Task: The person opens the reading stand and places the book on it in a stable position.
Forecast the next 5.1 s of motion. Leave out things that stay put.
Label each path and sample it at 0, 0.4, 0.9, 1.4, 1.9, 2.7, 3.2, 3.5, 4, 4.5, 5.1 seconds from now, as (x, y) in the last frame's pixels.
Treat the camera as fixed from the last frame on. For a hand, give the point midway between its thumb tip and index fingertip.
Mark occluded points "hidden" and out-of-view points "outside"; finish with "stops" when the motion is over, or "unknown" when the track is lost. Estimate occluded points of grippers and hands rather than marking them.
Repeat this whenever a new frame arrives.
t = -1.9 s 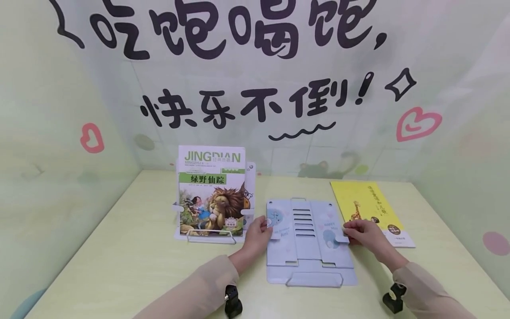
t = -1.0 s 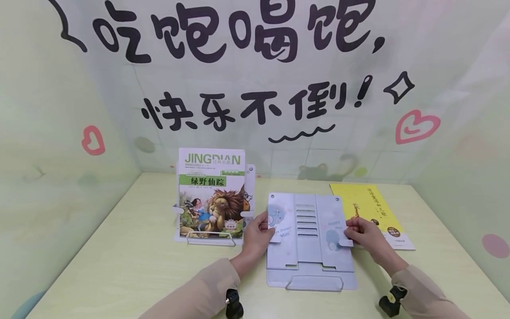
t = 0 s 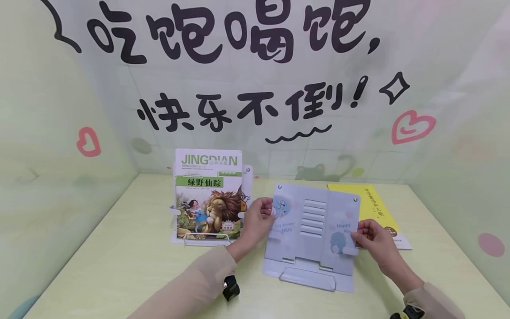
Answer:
light blue reading stand: (312, 234) (310, 234) (310, 233) (309, 235) (305, 244) (297, 254) (298, 248) (295, 238) (290, 232) stops
left hand: (265, 208) (289, 190) (319, 194) (322, 201) (315, 217) (300, 232) (299, 221) (293, 203) (286, 193) (283, 193) (290, 194)
right hand: (346, 231) (346, 234) (342, 242) (340, 250) (347, 227) (334, 227) (346, 226) (354, 227) (342, 237) (323, 247) (314, 253)

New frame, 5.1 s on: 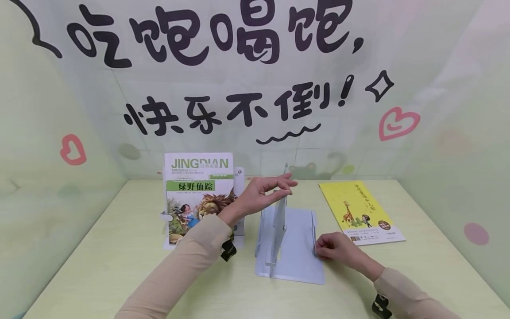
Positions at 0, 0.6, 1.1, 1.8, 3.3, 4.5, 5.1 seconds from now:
light blue reading stand: (280, 232) (284, 232) (287, 231) (293, 232) (296, 231) (298, 226) (304, 220)
left hand: (282, 193) (291, 194) (299, 197) (307, 201) (314, 204) (288, 189) (271, 189)
right hand: (308, 251) (307, 252) (306, 253) (306, 252) (309, 257) (284, 261) (325, 247)

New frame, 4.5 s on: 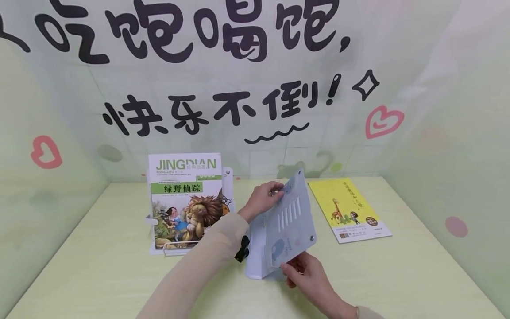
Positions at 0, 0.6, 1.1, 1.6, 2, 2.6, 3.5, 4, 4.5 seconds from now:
light blue reading stand: (288, 226) (295, 219) (291, 209) (285, 201) stops
left hand: (277, 189) (261, 189) (251, 196) (247, 201) (248, 202) (251, 201) (321, 236) (327, 233) (327, 236)
right hand: (275, 262) (315, 246) (320, 218) (313, 200) (312, 196) (327, 198) (366, 217) (371, 229) (373, 238)

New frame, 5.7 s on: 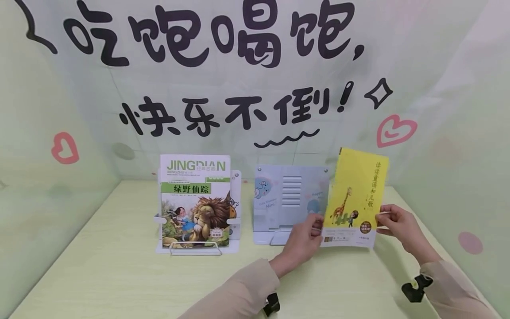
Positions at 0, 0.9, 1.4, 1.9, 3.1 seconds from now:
yellow book with giraffe cover: (355, 198) (303, 169) (298, 176) (297, 186) hidden
left hand: (316, 228) (261, 187) (258, 193) (259, 198) unknown
right hand: (367, 214) (320, 182) (317, 191) (317, 199) unknown

